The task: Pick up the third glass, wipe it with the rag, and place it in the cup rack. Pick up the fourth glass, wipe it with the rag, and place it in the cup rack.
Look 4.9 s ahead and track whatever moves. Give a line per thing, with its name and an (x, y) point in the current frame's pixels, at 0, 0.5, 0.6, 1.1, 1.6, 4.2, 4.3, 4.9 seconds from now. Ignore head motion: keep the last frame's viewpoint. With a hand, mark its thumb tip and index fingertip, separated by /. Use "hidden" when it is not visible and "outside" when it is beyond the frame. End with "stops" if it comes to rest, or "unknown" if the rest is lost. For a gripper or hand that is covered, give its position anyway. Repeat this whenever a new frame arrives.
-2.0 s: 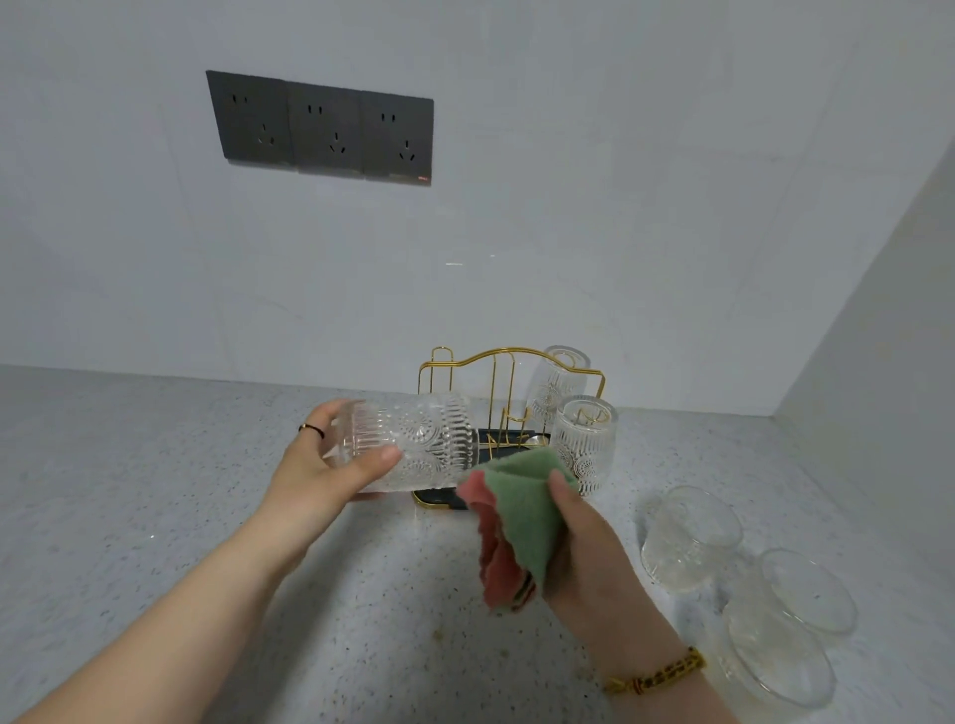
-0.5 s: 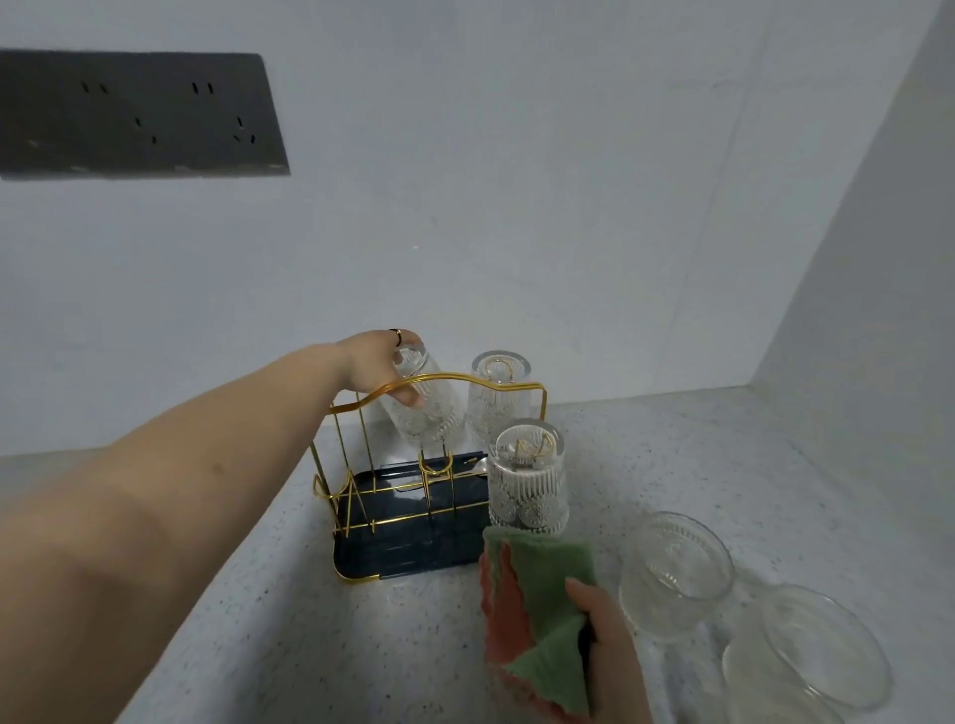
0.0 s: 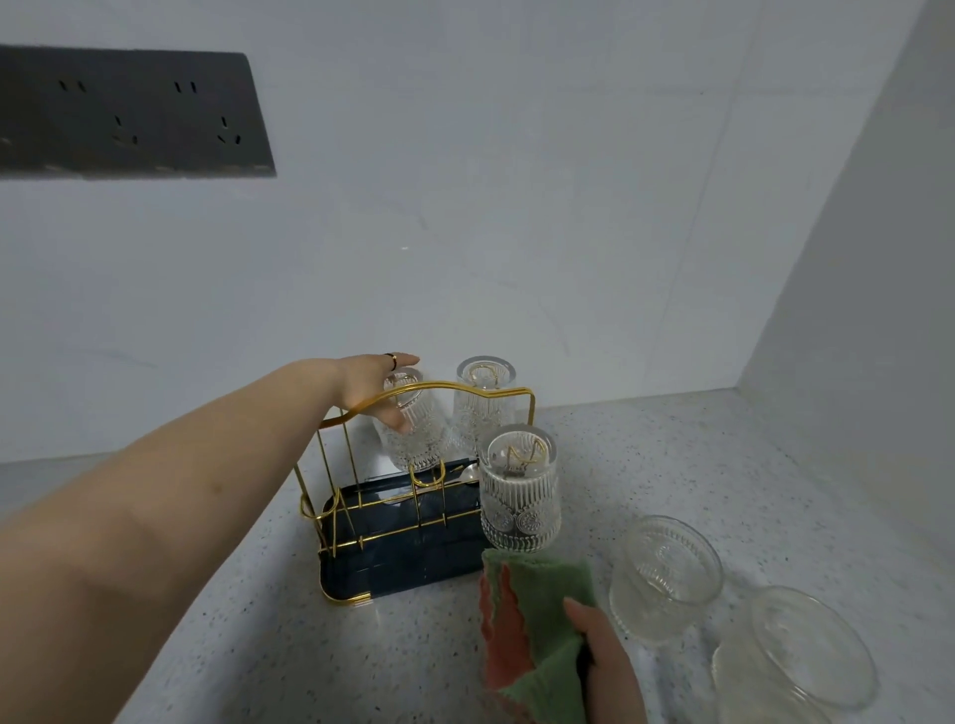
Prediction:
green and pink rag: hidden (592, 718) outside outside outside (358, 712) (346, 709) (362, 713)
clear embossed drinking glass: (768, 705) (768, 705) (768, 705) (768, 705) outside (352, 587) (356, 586) (381, 590)

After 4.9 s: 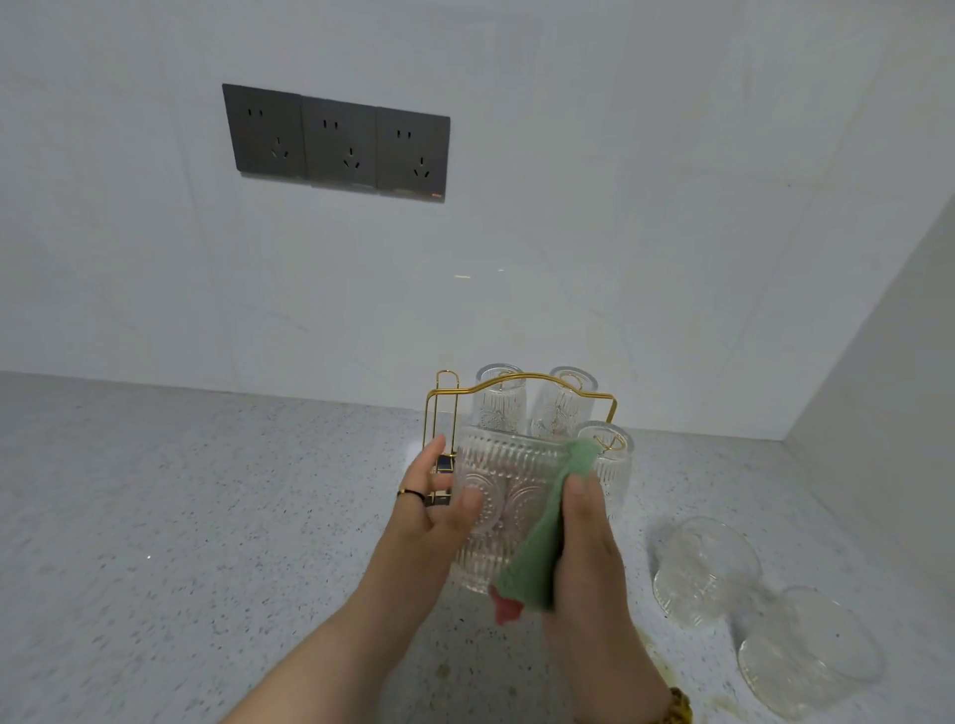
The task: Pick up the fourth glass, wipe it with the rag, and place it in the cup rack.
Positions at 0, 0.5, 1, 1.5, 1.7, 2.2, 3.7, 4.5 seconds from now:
green and pink rag: (540, 540) (541, 531) (509, 515) (544, 528) (521, 527) (549, 527) (547, 536) (563, 508)
clear embossed drinking glass: (504, 511) (494, 507) (485, 492) (502, 502) (498, 502) (502, 501) (516, 511) (498, 525)
left hand: (466, 472)/(459, 427) (499, 477)/(500, 465) (469, 470)/(488, 459) (472, 452)/(483, 437) (461, 468)/(497, 497) (475, 447)/(506, 468) (507, 479)/(533, 476) (535, 574)/(496, 499)
right hand: (546, 458)/(520, 436) (529, 473)/(495, 452) (512, 487)/(524, 408) (546, 450)/(511, 445) (530, 486)/(525, 429) (557, 461)/(499, 457) (563, 474)/(506, 453) (567, 466)/(547, 453)

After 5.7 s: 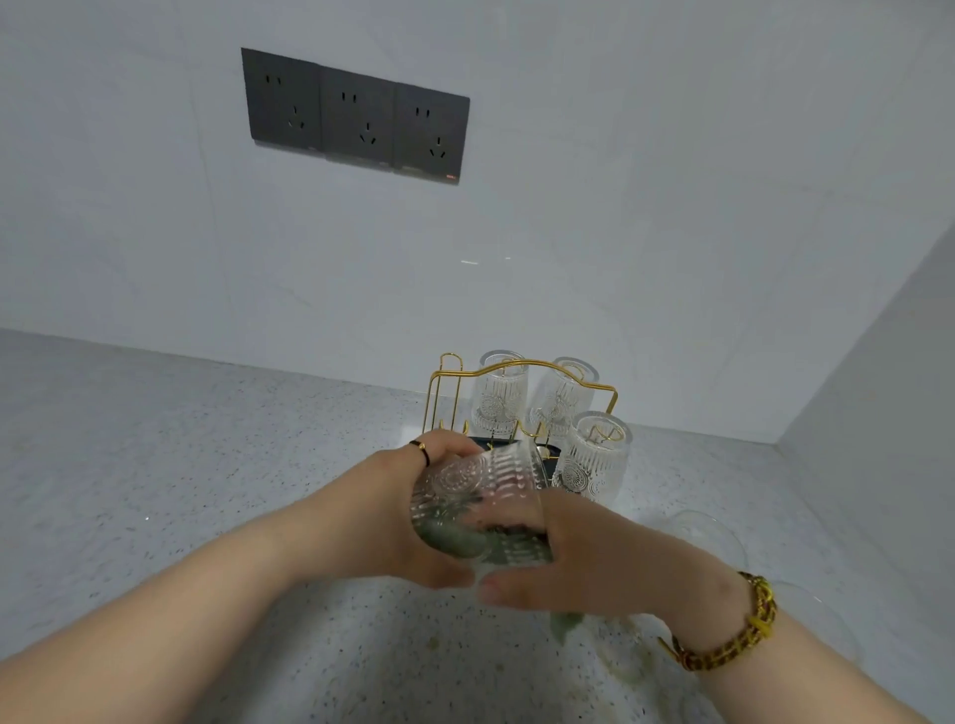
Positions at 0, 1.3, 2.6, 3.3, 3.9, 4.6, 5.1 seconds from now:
green and pink rag: (485, 534) (496, 497) (484, 507) (503, 519) (503, 525) (502, 534) (491, 562)
clear embossed drinking glass: (475, 503) (483, 489) (480, 505) (488, 510) (492, 520) (498, 532) (489, 545)
left hand: (479, 596)/(500, 470) (485, 558)/(450, 403) (493, 505)/(477, 477) (481, 540)/(464, 424) (494, 546)/(474, 449) (505, 569)/(494, 457) (495, 609)/(515, 493)
right hand: (472, 550)/(441, 489) (500, 489)/(445, 459) (472, 547)/(453, 506) (494, 511)/(456, 495) (507, 507)/(457, 496) (507, 533)/(474, 514) (465, 622)/(443, 571)

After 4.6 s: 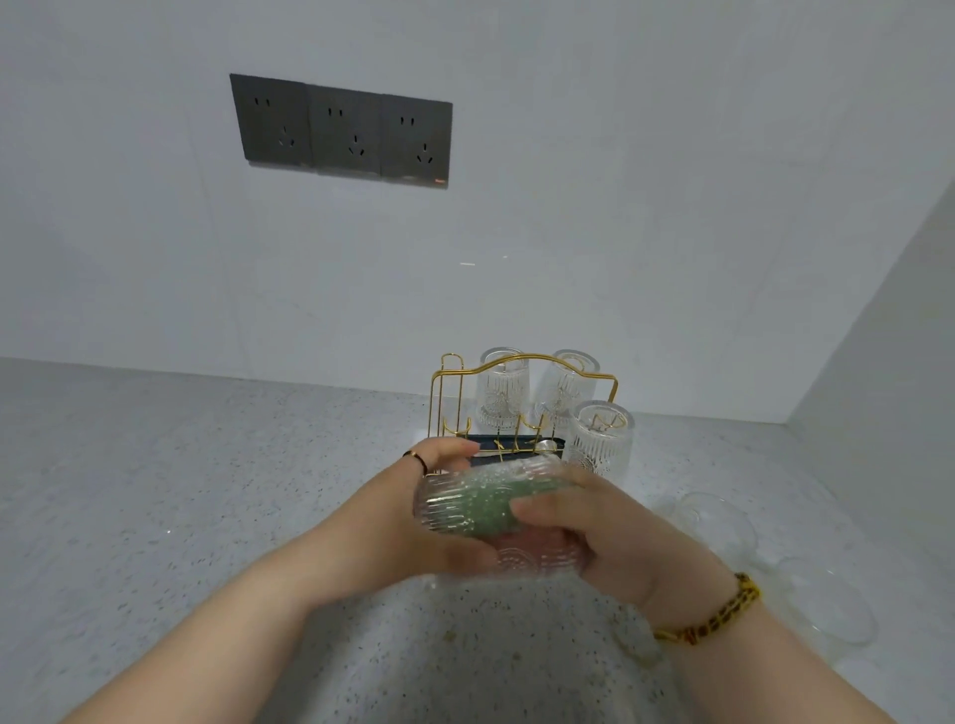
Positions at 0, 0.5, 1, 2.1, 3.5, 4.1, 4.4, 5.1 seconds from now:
green and pink rag: (500, 519) (492, 548) (518, 507) (542, 478) (562, 450) (510, 470) (510, 503) (528, 513)
clear embossed drinking glass: (497, 518) (492, 533) (463, 529) (456, 483) (466, 512) (460, 516) (451, 498) (462, 499)
left hand: (506, 553)/(489, 446) (501, 594)/(514, 481) (482, 591)/(480, 490) (494, 531)/(451, 458) (488, 582)/(461, 485) (481, 572)/(467, 437) (474, 551)/(450, 441) (470, 542)/(429, 449)
right hand: (504, 518)/(472, 502) (469, 606)/(447, 560) (508, 542)/(505, 526) (588, 423)/(496, 438) (556, 439)/(537, 454) (466, 453)/(478, 453) (478, 468)/(466, 474) (485, 469)/(473, 473)

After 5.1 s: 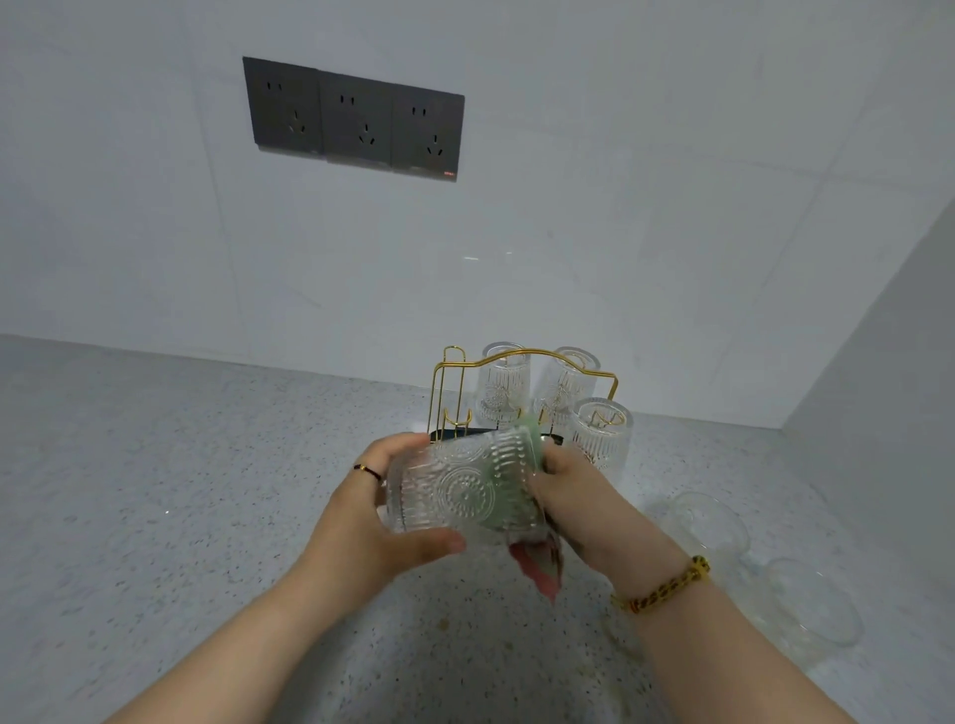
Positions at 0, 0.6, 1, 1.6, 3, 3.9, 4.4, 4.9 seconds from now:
green and pink rag: (528, 505) (517, 510) (508, 497) (513, 532) (593, 538) (637, 543) (636, 555) (692, 604)
clear embossed drinking glass: (464, 488) (452, 489) (437, 500) (459, 496) (491, 453) (535, 440) (531, 444) (543, 432)
left hand: (470, 531)/(434, 438) (467, 544)/(430, 439) (446, 558)/(432, 454) (473, 563)/(433, 446) (499, 487)/(472, 385) (555, 448)/(546, 384) (556, 444)/(550, 388) (597, 443)/(604, 427)
right hand: (486, 460)/(475, 464) (472, 466)/(465, 459) (474, 455)/(466, 453) (481, 479)/(468, 478) (610, 507)/(595, 499) (665, 530)/(611, 525) (649, 512)/(617, 534) (702, 573)/(709, 571)

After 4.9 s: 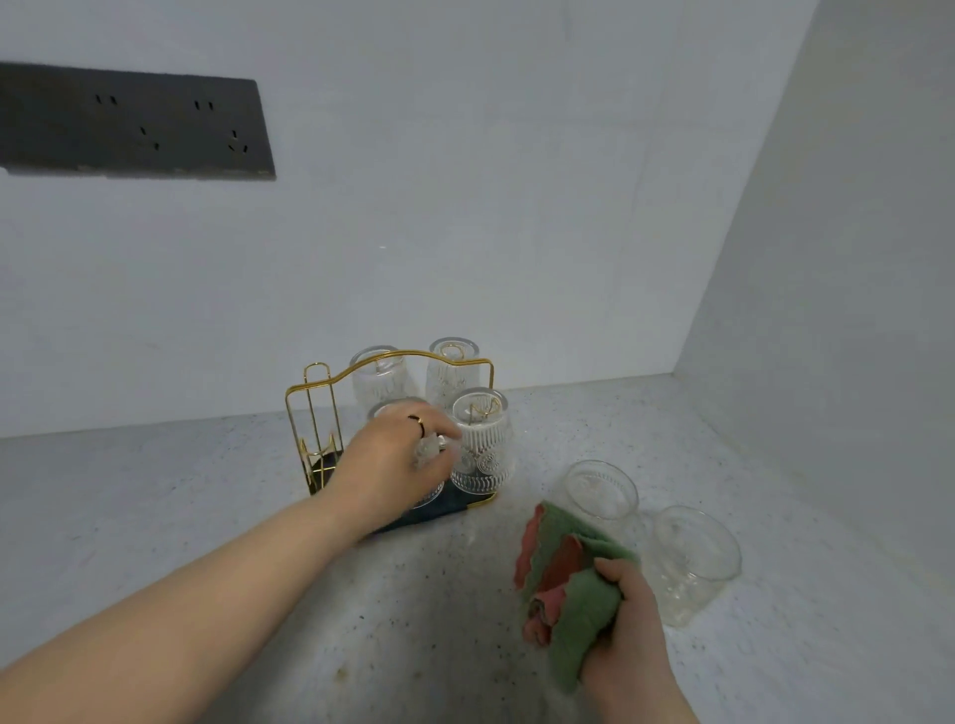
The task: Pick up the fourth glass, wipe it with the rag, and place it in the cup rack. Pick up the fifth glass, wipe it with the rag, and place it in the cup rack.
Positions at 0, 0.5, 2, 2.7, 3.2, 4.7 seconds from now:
green and pink rag: (569, 588) (678, 626) (638, 585) (383, 569) (376, 523) hidden
clear embossed drinking glass: (597, 502) (597, 502) (528, 553) (305, 559) (334, 516) (360, 515)
left hand: (457, 440)/(465, 420) (576, 557)/(528, 480) (543, 546)/(516, 479) (328, 550)/(310, 441) (357, 480)/(347, 454) (377, 509)/(352, 451)
right hand: (582, 549)/(574, 553) (720, 630)/(644, 568) (665, 501)/(596, 466) (389, 465)/(313, 497) (350, 467)/(346, 432) unknown

